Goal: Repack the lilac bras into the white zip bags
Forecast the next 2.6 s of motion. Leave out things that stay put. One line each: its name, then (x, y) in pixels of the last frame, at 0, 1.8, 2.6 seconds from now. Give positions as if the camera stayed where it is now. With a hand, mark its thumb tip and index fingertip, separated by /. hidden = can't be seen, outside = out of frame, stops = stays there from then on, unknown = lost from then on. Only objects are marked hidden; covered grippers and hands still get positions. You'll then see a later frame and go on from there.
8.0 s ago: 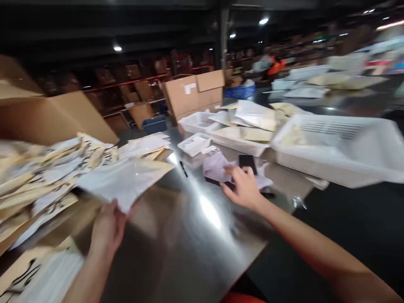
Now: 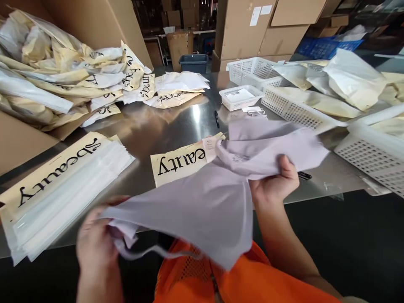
lilac bra with hang tag: (218, 185) (198, 172) (183, 185)
left hand: (123, 205)/(121, 216) (160, 188)/(165, 177) (181, 228)/(178, 235)
right hand: (279, 157)/(283, 149) (242, 134)/(250, 134) (212, 187)/(210, 183)

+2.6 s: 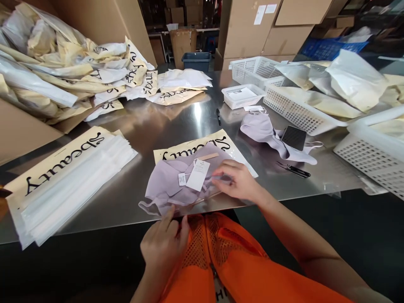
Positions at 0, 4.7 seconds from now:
left hand: (182, 219)/(179, 225) (171, 177)/(170, 166)
right hand: (213, 181)/(211, 177) (187, 196)/(179, 172)

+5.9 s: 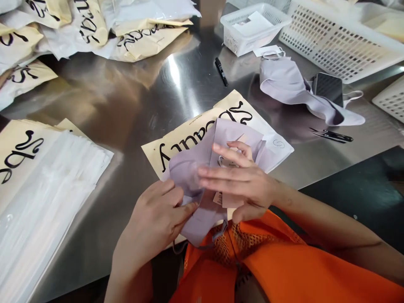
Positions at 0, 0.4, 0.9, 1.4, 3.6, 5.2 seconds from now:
piece of clear tape: (205, 175) (214, 138) (220, 131) (235, 138) (376, 167) (394, 155)
left hand: (192, 205)/(197, 207) (190, 207)/(195, 210) (179, 217)/(191, 225) (179, 214)/(192, 219) (204, 233)/(206, 236) (114, 250)/(73, 259)
right hand: (231, 222)/(200, 184) (278, 153)/(213, 138) (287, 144)/(216, 129) (294, 168)/(235, 135) (291, 186)/(307, 182) (362, 150)/(383, 139)

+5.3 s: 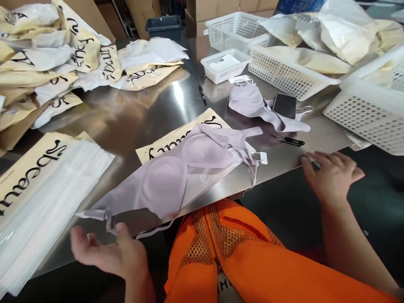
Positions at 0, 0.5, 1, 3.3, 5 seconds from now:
piece of clear tape: (312, 157) (320, 160) (292, 129) hidden (228, 139)
left hand: (124, 220)/(78, 227) (186, 209)/(182, 196) (185, 208)/(182, 194) (186, 208)/(181, 193) (162, 233)/(155, 234)
right hand: (305, 157)/(308, 154) (324, 159)/(325, 156) (303, 148)/(288, 122) unknown

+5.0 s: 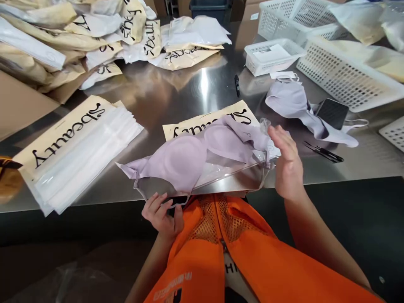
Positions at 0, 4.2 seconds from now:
piece of clear tape: (267, 131) (352, 164)
right hand: (288, 166)/(271, 134) (361, 153)/(353, 153)

